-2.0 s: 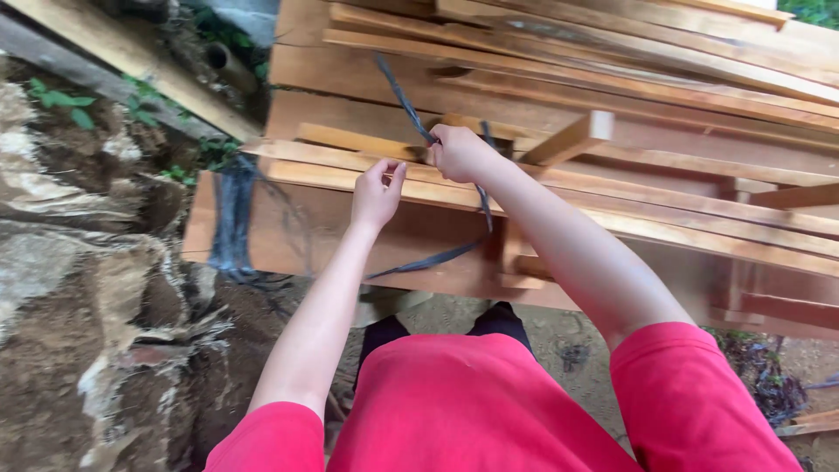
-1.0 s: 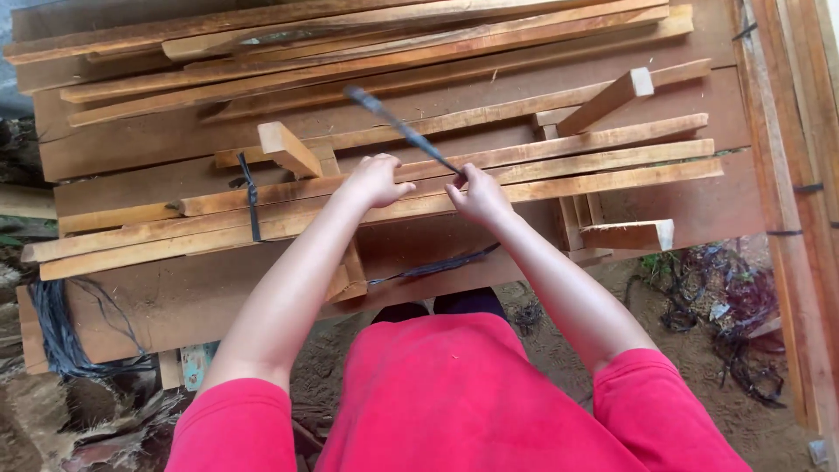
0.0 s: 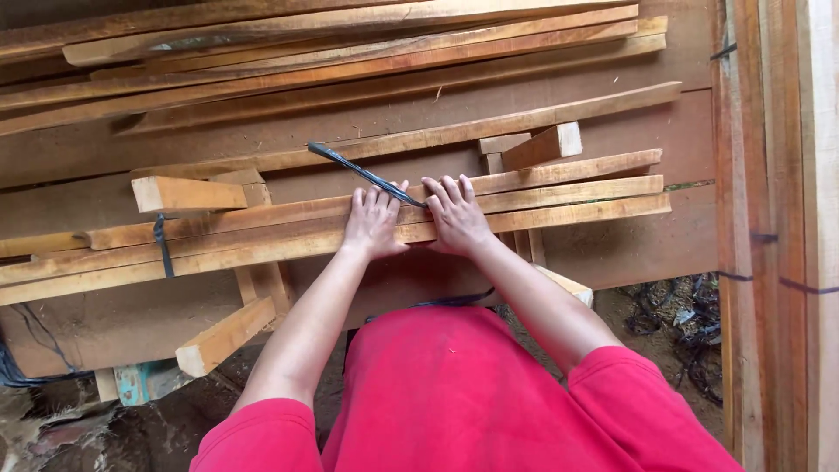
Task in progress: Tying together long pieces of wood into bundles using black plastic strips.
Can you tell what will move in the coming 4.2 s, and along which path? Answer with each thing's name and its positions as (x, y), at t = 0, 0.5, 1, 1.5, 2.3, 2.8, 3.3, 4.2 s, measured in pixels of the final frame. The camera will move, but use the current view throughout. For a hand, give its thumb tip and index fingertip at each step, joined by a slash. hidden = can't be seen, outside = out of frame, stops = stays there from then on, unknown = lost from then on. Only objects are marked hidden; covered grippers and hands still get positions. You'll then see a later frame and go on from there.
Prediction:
black plastic strip: (417, 203) (413, 203) (406, 216) (407, 205) (403, 174) (391, 256) (405, 282) (419, 177)
left hand: (404, 250)/(400, 187) (405, 249)/(400, 186) (395, 254)/(398, 186) (390, 256)/(403, 205) (391, 242)/(409, 203) (393, 255)/(363, 221) (323, 263)/(312, 242) (424, 176)/(418, 184)
right hand: (426, 248)/(432, 202) (430, 248)/(431, 203) (425, 233)/(427, 212) (408, 236)/(426, 204) (403, 180)/(414, 187) (408, 250)/(406, 250) (434, 262)/(438, 267) (436, 250)/(432, 252)

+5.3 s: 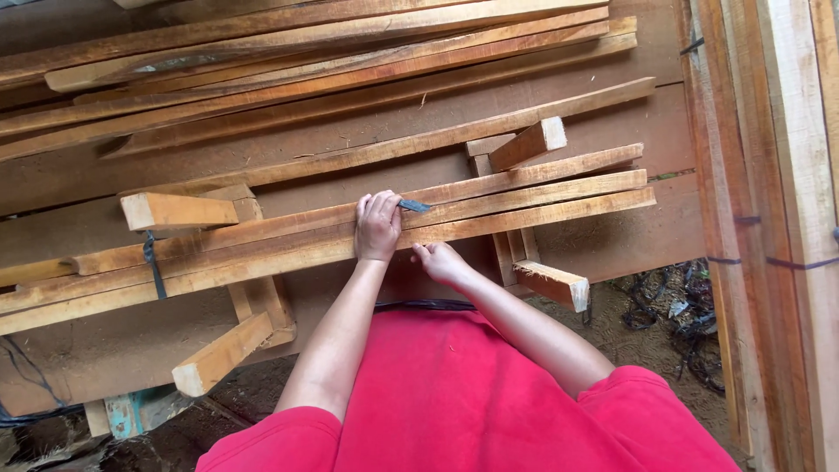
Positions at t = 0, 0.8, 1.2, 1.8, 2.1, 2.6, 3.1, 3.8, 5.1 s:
black plastic strip: (412, 207) (410, 197) (390, 193) (402, 234) (403, 233) (417, 225) (418, 209) (402, 215) (416, 172)
left hand: (398, 208)/(402, 200) (416, 194)/(423, 201) (399, 183)/(408, 201) (413, 225)/(414, 207) (412, 223)/(415, 207) (393, 208)/(405, 213) (401, 202)/(413, 211) (396, 199)/(411, 210) (408, 172)/(409, 200)
right hand: (411, 248)/(419, 268) (413, 249)/(418, 272) (412, 249)/(418, 273) (413, 251)/(420, 274) (413, 235)/(423, 252) (411, 171)/(411, 191) (402, 152)/(389, 165) (420, 185)/(403, 183) (413, 207)/(412, 207)

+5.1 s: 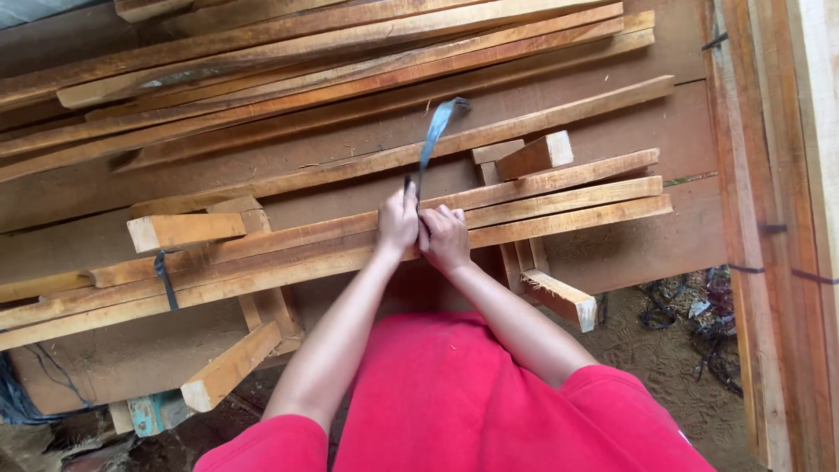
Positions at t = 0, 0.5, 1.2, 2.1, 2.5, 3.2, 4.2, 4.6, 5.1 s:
black plastic strip: (421, 184) (405, 182) (410, 190) (410, 189) (419, 174) (408, 186) (392, 182) (403, 187) (411, 194)
left hand: (412, 185)/(414, 212) (398, 174)/(408, 177) (401, 203)/(405, 204) (396, 192)/(394, 192) (402, 193)/(402, 191) (405, 199)/(405, 202) (415, 193)/(416, 192) (409, 181)/(409, 204) (409, 199)/(411, 198)
right hand: (418, 220)/(417, 219) (405, 219)/(405, 216) (409, 208)/(406, 211) (411, 202)/(407, 202) (420, 181)/(409, 182) (413, 195)/(410, 193) (410, 198)/(404, 200) (414, 196)/(405, 202) (416, 188)/(414, 192)

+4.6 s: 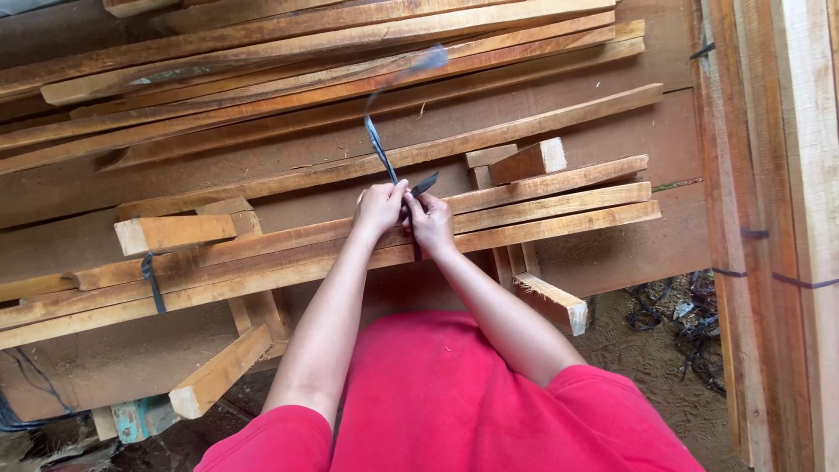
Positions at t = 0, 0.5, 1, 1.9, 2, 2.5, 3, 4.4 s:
black plastic strip: (400, 187) (407, 195) (398, 190) (398, 192) (398, 189) (401, 197) (401, 194) (407, 204)
left hand: (406, 181)/(405, 204) (406, 199)/(407, 198) (403, 199)/(404, 197) (404, 198)/(401, 200) (403, 197)/(401, 198) (400, 192)/(402, 197) (407, 195)/(406, 199) (399, 178)/(404, 185)
right hand: (410, 196)/(402, 203) (413, 189)/(411, 193) (409, 203)/(404, 191) (405, 211)/(407, 216) (403, 212)/(404, 218) (403, 212)/(411, 214) (407, 210)/(412, 224) (414, 229)/(418, 237)

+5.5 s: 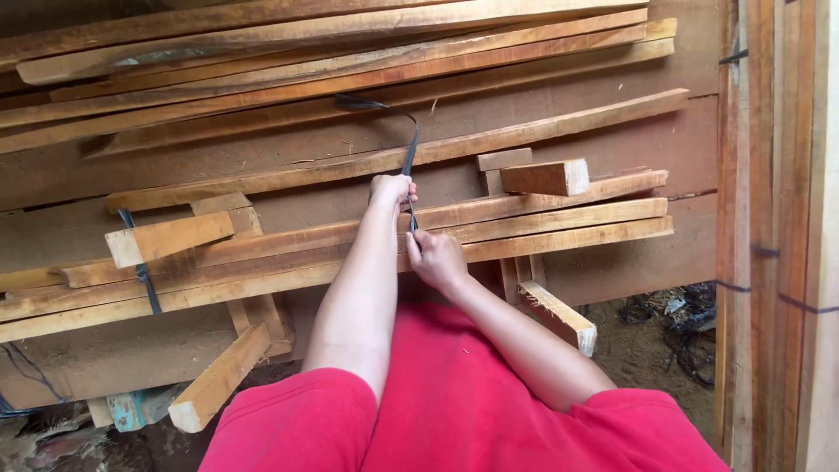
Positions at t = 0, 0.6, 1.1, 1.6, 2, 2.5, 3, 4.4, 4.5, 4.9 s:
black plastic strip: (410, 206) (413, 218) (414, 200) (415, 195) (407, 197) (408, 204) (409, 199) (406, 190) (403, 184) (396, 187)
left hand: (404, 181)/(412, 187) (415, 186)/(422, 194) (415, 184)/(418, 190) (417, 199)/(412, 205) (410, 196)/(410, 210) (408, 198)/(411, 204) (408, 170)/(417, 184) (411, 193)/(410, 201) (407, 190)/(410, 196) (404, 190)/(407, 194)
right hand: (409, 237)/(421, 252) (413, 242)/(420, 250) (411, 235)/(410, 247) (401, 242)/(406, 251) (407, 238)/(409, 249) (417, 217)/(411, 237) (399, 240)/(405, 250) (422, 207)/(410, 222) (408, 206)/(404, 214) (401, 203)/(398, 204)

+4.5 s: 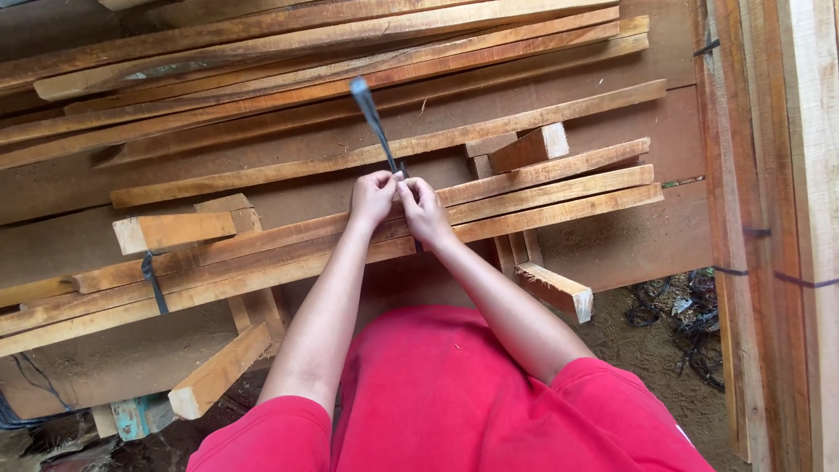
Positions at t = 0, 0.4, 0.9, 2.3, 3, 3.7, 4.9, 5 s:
black plastic strip: (396, 170) (389, 173) (397, 185) (412, 183) (410, 192) stops
left hand: (399, 177)/(402, 184) (396, 175)/(400, 178) (386, 196)/(395, 192) (401, 195)/(402, 192) (401, 189)/(400, 190) (399, 183)/(398, 188) stops
right hand: (401, 188)/(397, 197) (394, 188)/(392, 190) (400, 193)/(395, 190) (409, 192)/(403, 187) (406, 197)/(407, 201) (409, 193)/(422, 169) (412, 191)/(423, 193) (408, 194)/(421, 202)

